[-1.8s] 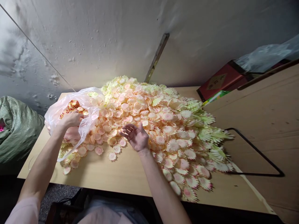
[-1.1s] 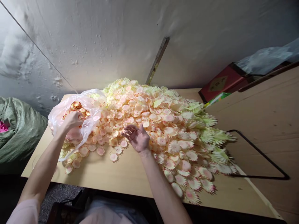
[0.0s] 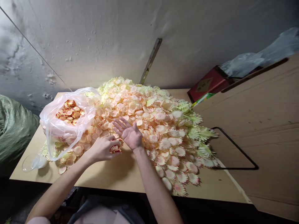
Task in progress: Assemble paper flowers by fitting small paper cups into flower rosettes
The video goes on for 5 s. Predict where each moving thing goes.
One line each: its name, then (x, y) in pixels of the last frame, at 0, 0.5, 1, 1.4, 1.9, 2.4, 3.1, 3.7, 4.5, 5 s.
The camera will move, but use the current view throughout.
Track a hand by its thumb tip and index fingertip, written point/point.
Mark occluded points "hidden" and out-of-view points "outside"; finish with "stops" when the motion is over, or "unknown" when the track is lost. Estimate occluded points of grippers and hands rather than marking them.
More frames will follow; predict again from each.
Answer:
pale pink paper rosette: (108, 155) (108, 155) (108, 155) (87, 176) hidden hidden hidden hidden hidden hidden
small stack of paper flower cups: hidden hidden hidden hidden hidden hidden (110, 136) (110, 136) (105, 124) (112, 129)
left hand: (120, 153)/(120, 147) (116, 135)/(114, 133) (111, 142)/(109, 130) (88, 168)/(89, 165) (95, 144)/(94, 142) (120, 138)/(121, 126) (108, 128)/(108, 125) (109, 129)/(104, 118) (108, 128)/(104, 119) (111, 131)/(110, 126)
right hand: (135, 122)/(122, 119) (130, 126)/(126, 121) (118, 130)/(119, 127) (119, 128)/(122, 127) (121, 128)/(123, 126) (120, 128)/(122, 126) (121, 126)/(120, 127) (122, 126)/(120, 127) (122, 126)/(120, 127) (120, 127)/(118, 127)

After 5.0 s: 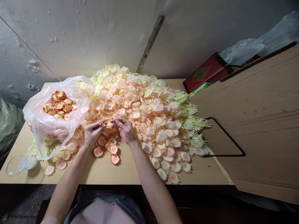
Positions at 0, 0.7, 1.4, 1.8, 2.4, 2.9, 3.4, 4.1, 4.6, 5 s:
left hand: (106, 126)/(105, 120) (107, 126)/(109, 119) (109, 129)/(109, 120) (109, 130)/(109, 123) (105, 123)/(105, 119) (109, 128)/(108, 119) (110, 129)/(110, 122) stops
right hand: (116, 121)/(114, 122) (112, 128)/(112, 123) (111, 127)/(112, 123) (112, 126)/(112, 123) (115, 123)/(120, 123) (113, 126)/(116, 123) stops

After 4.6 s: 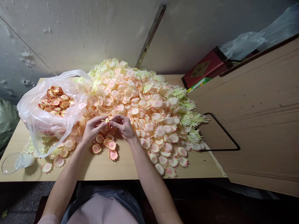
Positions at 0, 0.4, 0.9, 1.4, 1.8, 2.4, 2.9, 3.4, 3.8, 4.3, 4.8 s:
left hand: (107, 124)/(108, 118) (108, 125)/(109, 118) (107, 124)/(108, 119) (107, 125)/(108, 119) (108, 124)/(108, 119) (108, 124)/(108, 119) (107, 124)/(108, 119) (107, 124)/(107, 118) (100, 118)/(102, 114) (107, 123)/(106, 122) (105, 123)/(105, 124)

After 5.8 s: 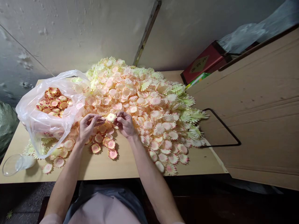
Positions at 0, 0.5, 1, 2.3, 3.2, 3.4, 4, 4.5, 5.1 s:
small stack of paper flower cups: (107, 118) (106, 119) (104, 118) (96, 117) (103, 122) (103, 122) (98, 121) (103, 121) (101, 120)
left hand: (98, 118)/(100, 118) (105, 123)/(105, 115) (102, 122)/(102, 116) (98, 119)/(96, 113) (104, 122)/(102, 128) (106, 125)/(104, 124) (102, 118)/(100, 124) (107, 123)/(103, 126) (104, 121)/(104, 122)
right hand: (115, 118)/(118, 117) (110, 122)/(110, 117) (109, 122)/(112, 120) (113, 122)/(109, 121) (105, 126)/(104, 120) (106, 124)/(106, 122) (122, 111)/(123, 104) (106, 122)/(106, 121) (126, 110)/(124, 105)

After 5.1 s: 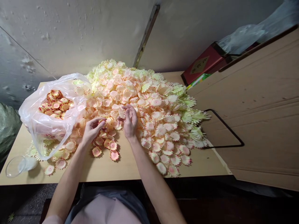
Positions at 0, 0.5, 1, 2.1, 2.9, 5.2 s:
left hand: (106, 123)/(105, 123) (104, 120)/(98, 131) (106, 123)/(103, 120) (103, 120)/(101, 127) stops
right hand: (127, 111)/(125, 106) (104, 128)/(104, 120) (108, 125)/(106, 121) (121, 113)/(121, 113) (106, 128)/(106, 125) (121, 113)/(125, 110)

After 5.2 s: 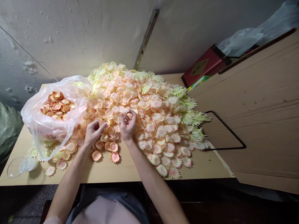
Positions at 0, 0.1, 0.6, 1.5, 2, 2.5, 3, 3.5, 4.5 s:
left hand: (107, 124)/(101, 131) (105, 123)/(99, 130) (105, 122)/(101, 129) (105, 122)/(100, 130) (108, 124)/(105, 125) (105, 122)/(102, 127) (110, 126)/(107, 127) (106, 123)/(104, 129) (108, 123)/(104, 130)
right hand: (121, 115)/(126, 111) (119, 117)/(125, 112) (107, 126)/(106, 124) (104, 128)/(104, 125) (108, 124)/(107, 123) (105, 127)/(104, 122) (111, 121)/(109, 122) (119, 116)/(122, 108) (117, 116)/(123, 108)

